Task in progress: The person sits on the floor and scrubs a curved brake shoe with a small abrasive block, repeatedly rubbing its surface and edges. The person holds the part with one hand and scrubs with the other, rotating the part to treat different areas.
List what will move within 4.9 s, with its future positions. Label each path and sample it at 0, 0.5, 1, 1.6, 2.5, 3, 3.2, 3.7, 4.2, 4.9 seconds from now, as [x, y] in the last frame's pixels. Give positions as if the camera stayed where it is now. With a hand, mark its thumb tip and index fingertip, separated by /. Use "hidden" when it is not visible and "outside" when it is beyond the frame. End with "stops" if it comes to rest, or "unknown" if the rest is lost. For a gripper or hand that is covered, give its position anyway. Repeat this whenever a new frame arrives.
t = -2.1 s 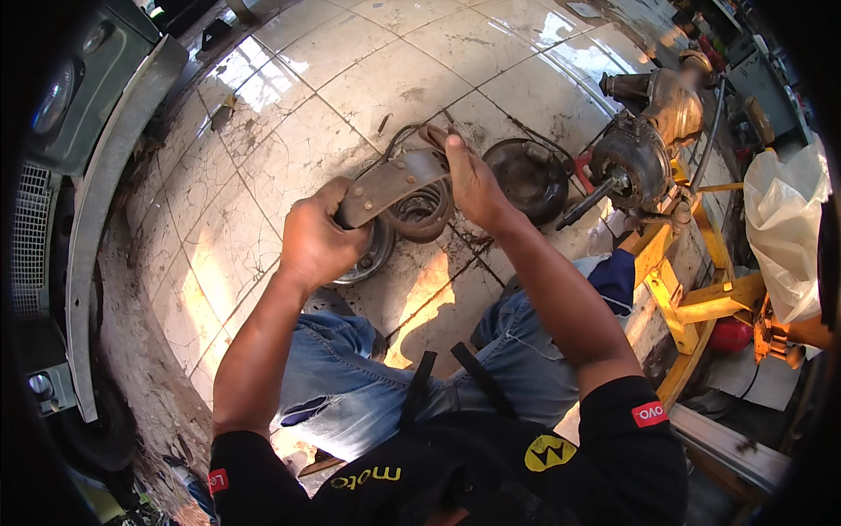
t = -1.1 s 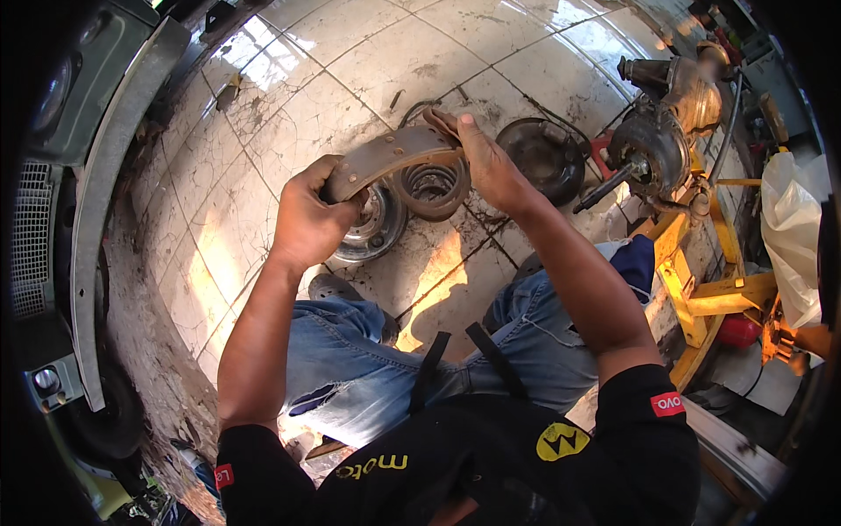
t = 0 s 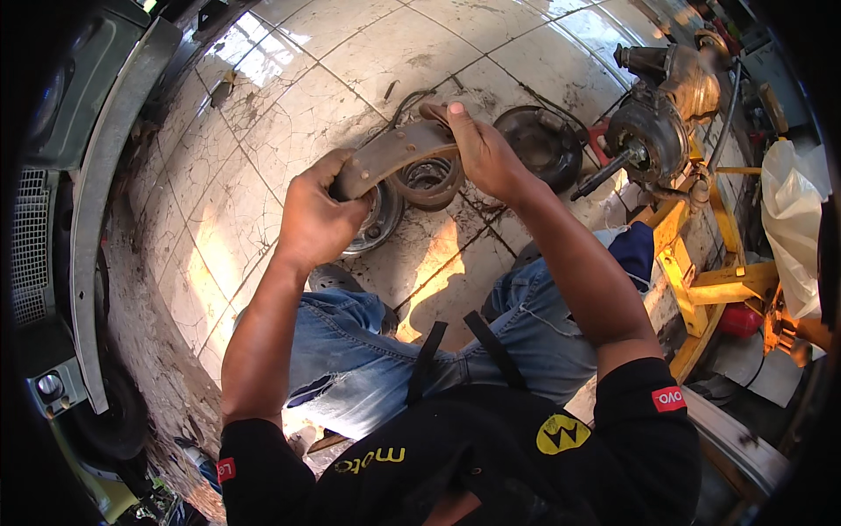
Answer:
curved rusty brake shoe: [390, 151] [386, 144] [378, 133] [386, 143] [380, 152] [390, 144] [396, 144] [387, 162] [402, 188] [391, 173]
small abrasive sanding block: [438, 116] [439, 113] [434, 106] [440, 123] [431, 129] [457, 125] [466, 120] [430, 105] [433, 118] [437, 136]
left hand: [366, 185]/[363, 156] [362, 189]/[359, 159] [362, 174]/[352, 150] [358, 186]/[354, 159] [351, 192]/[351, 162] [360, 190]/[359, 165] [380, 193]/[373, 168] [397, 206]/[386, 192] [398, 221]/[381, 182] [392, 214]/[375, 181]
right hand: [450, 106]/[429, 115] [456, 102]/[428, 109] [445, 111]/[431, 102] [460, 163]/[439, 109] [457, 176]/[432, 122] [475, 164]/[453, 109] [474, 155]/[453, 105] [450, 161]/[419, 110] [430, 180]/[422, 125] [448, 163]/[428, 107]

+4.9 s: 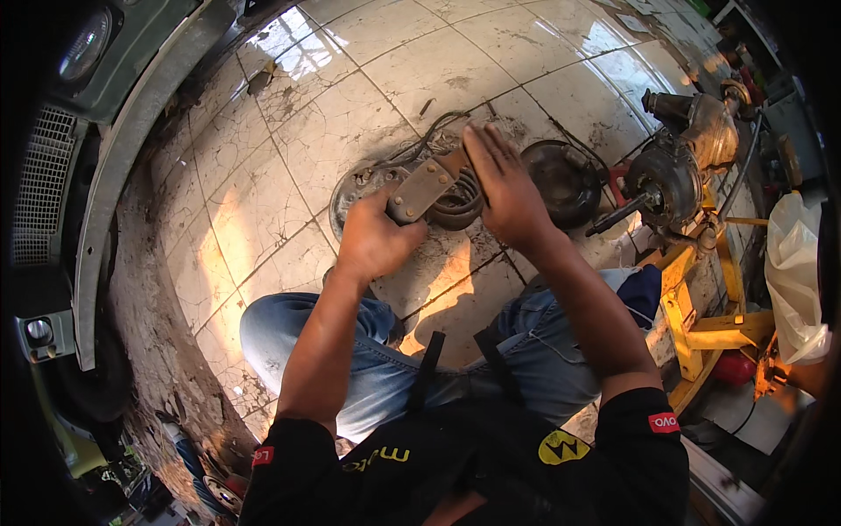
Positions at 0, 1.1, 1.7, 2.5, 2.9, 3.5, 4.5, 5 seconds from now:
curved rusty brake shoe: [426, 187] [418, 199] [428, 197] [442, 211] [433, 212] [436, 214] [436, 197] [436, 182]
small abrasive sanding block: [473, 158] [455, 198] hidden hidden hidden hidden [469, 156] [490, 147]
left hand: [422, 225]/[409, 192] [409, 231]/[399, 198] [414, 226]/[403, 196] [423, 236]/[415, 208] [419, 239]/[412, 209] [424, 242]/[419, 211] [430, 228]/[417, 188] [428, 221]/[412, 190]
right hand: [479, 185]/[469, 129] [473, 213]/[449, 166] [480, 209]/[456, 159] [481, 206]/[456, 159] [476, 210]/[450, 165] [478, 209]/[456, 161] [475, 194]/[460, 148] [489, 177]/[480, 127]

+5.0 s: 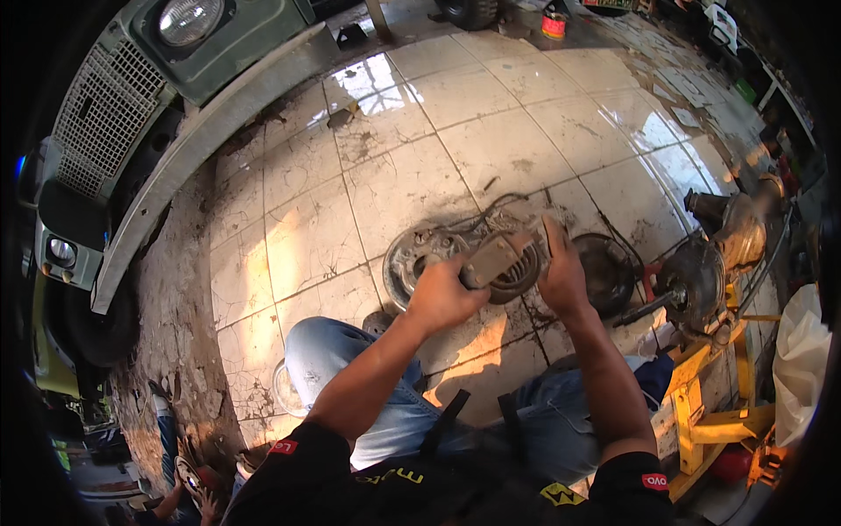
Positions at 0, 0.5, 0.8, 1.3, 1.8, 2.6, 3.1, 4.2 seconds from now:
curved rusty brake shoe: [494, 258] [486, 263] [489, 265] [489, 266] [487, 258] [490, 263] [479, 273] [489, 271]
small abrasive sanding block: [544, 235] [532, 218] [546, 222] [541, 234] [557, 219] [539, 215] [517, 228] [532, 238]
right hand: [538, 261]/[539, 216] [521, 268]/[509, 226] [524, 268]/[525, 221] [553, 262]/[538, 215] [558, 261]/[542, 211] [550, 255]/[535, 211] [514, 267]/[505, 231] [505, 284]/[511, 236]

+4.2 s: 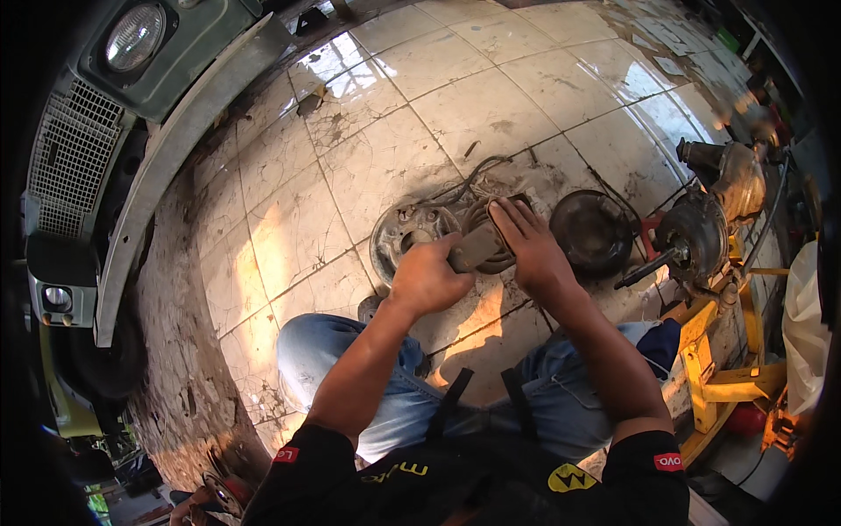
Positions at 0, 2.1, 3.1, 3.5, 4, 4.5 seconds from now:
curved rusty brake shoe: [476, 246] [480, 257] [475, 264] [468, 253] stops
small abrasive sanding block: [518, 205] [509, 210] [527, 222] [525, 223] [525, 219] [524, 216]
left hand: [470, 274]/[461, 242] [467, 284]/[457, 246] [459, 289]/[457, 253] [453, 280]/[448, 246] stops
right hand: [494, 258]/[495, 206] [516, 254]/[496, 209] [511, 258]/[501, 221] [508, 261]/[497, 223] [514, 256]/[502, 217] [536, 240]/[528, 194]

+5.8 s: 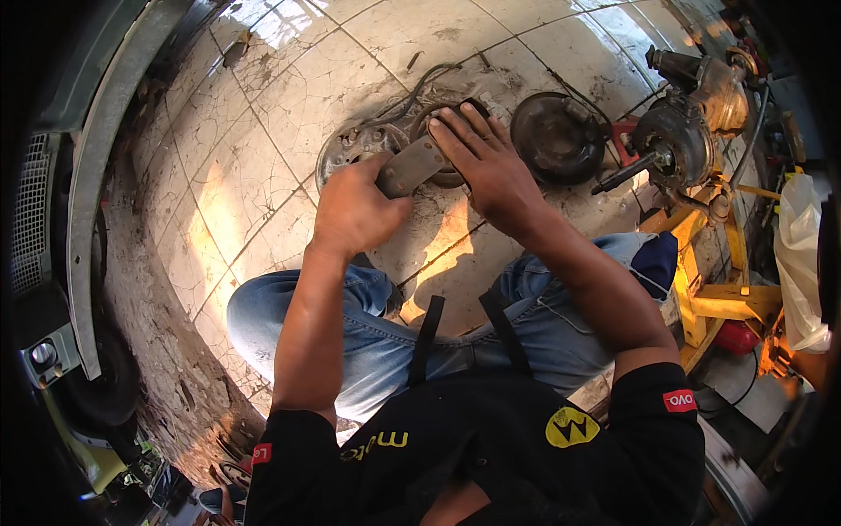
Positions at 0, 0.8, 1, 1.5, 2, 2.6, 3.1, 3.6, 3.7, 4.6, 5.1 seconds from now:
curved rusty brake shoe: [414, 164] [423, 173] [414, 161] [430, 176] [427, 165] [424, 170] [421, 157] [426, 166] [422, 163] [423, 156] [436, 165]
small abrasive sanding block: [473, 110] [470, 109] [474, 108] [474, 107] [480, 105] [478, 105] [481, 105] [475, 108] [479, 108] [487, 105] [495, 109]
right hand: [467, 161]/[433, 123] [471, 160]/[433, 122] [474, 162]/[434, 124] [469, 159]/[435, 120] [474, 159]/[438, 117] [470, 158]/[437, 120] [471, 158]/[436, 121] [463, 162]/[436, 120] [466, 162]/[437, 122] [465, 168]/[442, 118] [485, 167]/[445, 120]

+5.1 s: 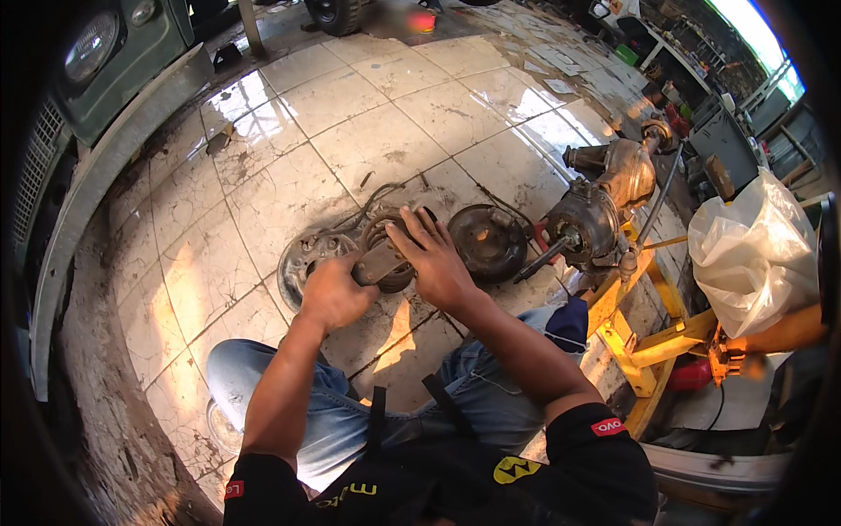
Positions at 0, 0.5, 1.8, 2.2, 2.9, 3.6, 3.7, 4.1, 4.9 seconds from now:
curved rusty brake shoe: [381, 260] [371, 247] [378, 245] [376, 241] [385, 248] [369, 247] [378, 253] [369, 248] [384, 268]
left hand: [367, 286]/[361, 262] [367, 279]/[360, 253] [372, 271]/[366, 244] [372, 268]/[365, 242] [374, 270]/[368, 249] [363, 274]/[357, 248] [364, 276]/[358, 250] [364, 278]/[357, 250] [371, 290]/[363, 260]
right hand: [418, 263]/[389, 226] [413, 263]/[392, 225] [427, 260]/[396, 218] [427, 260]/[398, 220] [423, 255]/[405, 209] [416, 265]/[397, 228] [415, 262]/[396, 226] [422, 269]/[395, 231] [403, 261]/[388, 221]

